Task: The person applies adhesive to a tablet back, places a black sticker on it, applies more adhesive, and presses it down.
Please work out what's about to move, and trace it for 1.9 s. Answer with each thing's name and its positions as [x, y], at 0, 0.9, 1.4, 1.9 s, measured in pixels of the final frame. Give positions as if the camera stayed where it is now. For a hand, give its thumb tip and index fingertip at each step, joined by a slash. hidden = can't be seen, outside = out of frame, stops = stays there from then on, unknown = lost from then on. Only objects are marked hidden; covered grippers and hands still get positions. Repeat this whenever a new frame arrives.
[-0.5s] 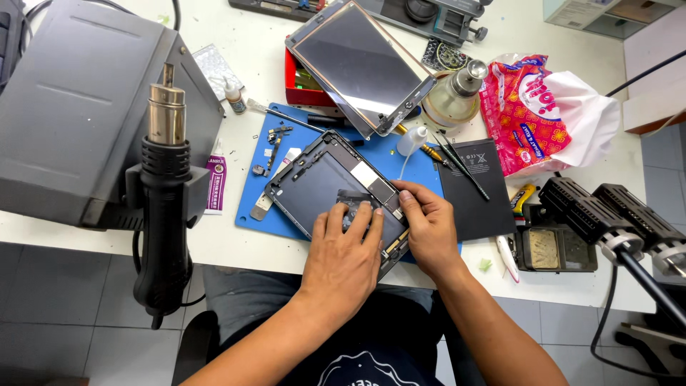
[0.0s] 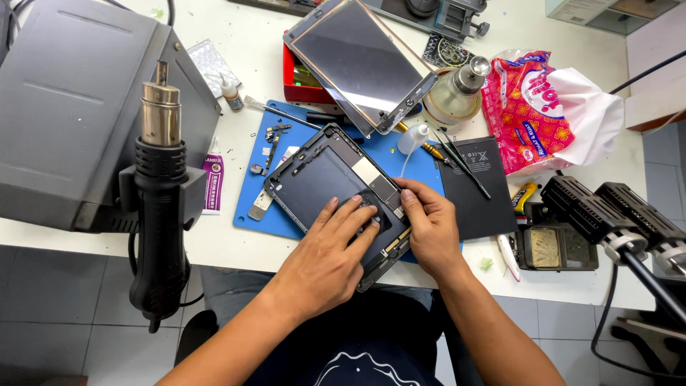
black square sticker: [363, 213] [355, 208] [347, 191] [347, 197]
left hand: [355, 259]/[377, 226] [346, 236]/[374, 217] [375, 215]/[355, 184] [383, 225]/[373, 196]

